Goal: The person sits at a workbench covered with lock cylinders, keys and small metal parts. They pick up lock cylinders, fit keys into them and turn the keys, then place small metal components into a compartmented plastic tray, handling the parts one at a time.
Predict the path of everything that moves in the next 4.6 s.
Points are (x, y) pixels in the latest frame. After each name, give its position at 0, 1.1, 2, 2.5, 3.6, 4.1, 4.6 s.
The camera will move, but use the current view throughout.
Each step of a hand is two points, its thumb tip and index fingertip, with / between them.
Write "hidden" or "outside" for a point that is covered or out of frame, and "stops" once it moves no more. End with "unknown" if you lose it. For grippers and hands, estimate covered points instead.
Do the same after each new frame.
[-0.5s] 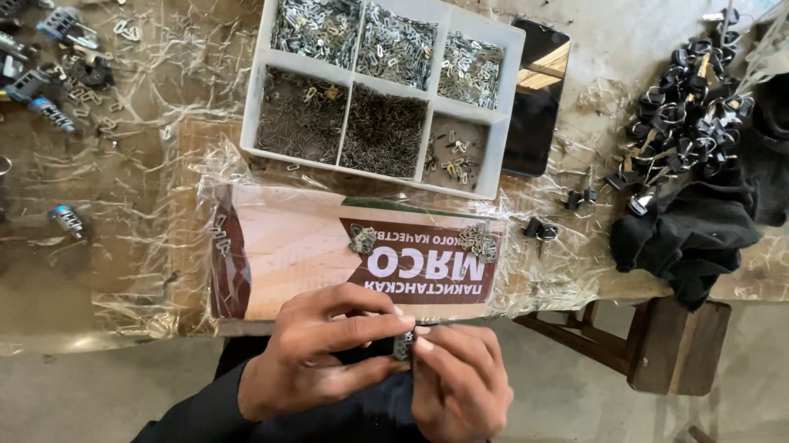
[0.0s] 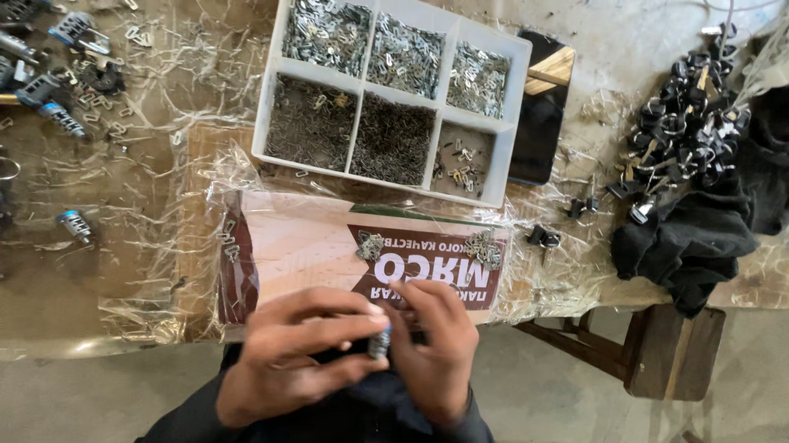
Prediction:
small metal lock cylinder with blue end: (380, 342) (370, 331) (380, 330) (396, 345) (406, 339) (407, 339) (386, 318)
left hand: (374, 360)/(378, 320) (369, 350)/(369, 308) (376, 353)/(381, 308) (389, 364)/(398, 326) (401, 362)/(407, 319) (390, 356)/(404, 320) (380, 337)/(382, 302)
right hand: (387, 313)/(400, 284) (401, 350)/(401, 337) (401, 324)/(415, 331) (408, 335)/(424, 305) (424, 355)/(433, 347) (413, 346)/(426, 345) (448, 299)/(466, 293)

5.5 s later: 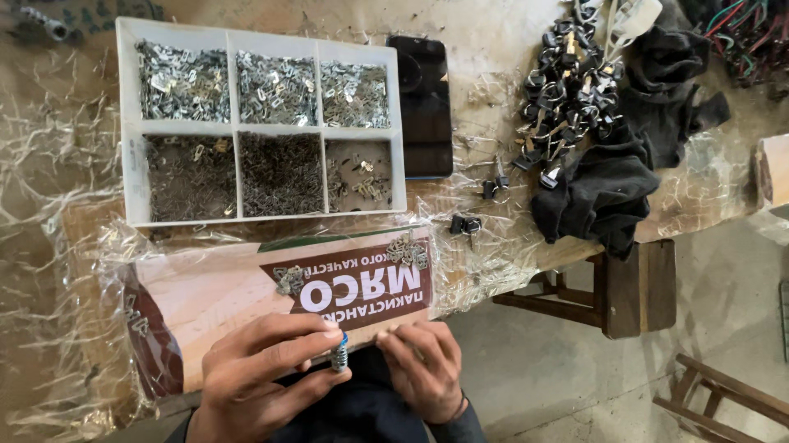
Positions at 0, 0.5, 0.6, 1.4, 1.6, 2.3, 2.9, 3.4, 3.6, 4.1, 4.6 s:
small metal lock cylinder with blue end: (339, 353) (351, 355) (349, 358) (350, 343) (350, 339) (340, 302) (336, 318) (305, 334) (315, 338) hidden hidden
set of black-headed keys: (465, 226) (465, 226) (465, 226) (465, 226) (457, 224) (390, 306) (382, 313) (345, 329) (352, 327) (428, 305) (384, 375)
left hand: (342, 373)/(330, 335) (354, 376)/(343, 334) (349, 380)/(340, 337) (357, 380)/(363, 352) (329, 352)/(340, 327) (341, 313)/(343, 289) (329, 324)/(334, 305) (296, 340)/(302, 324) (306, 343)/(310, 327) (287, 350)/(297, 319) (287, 346)/(296, 318)
right hand: (380, 342)/(386, 330) (388, 356)/(399, 354) (384, 367)/(393, 355) (378, 362)/(384, 343) (461, 248)/(477, 227) (390, 306)/(403, 291) (384, 311)/(394, 298) (350, 329)/(355, 315) (351, 326)/(357, 313) (422, 313)/(425, 289) (388, 366)/(376, 349)

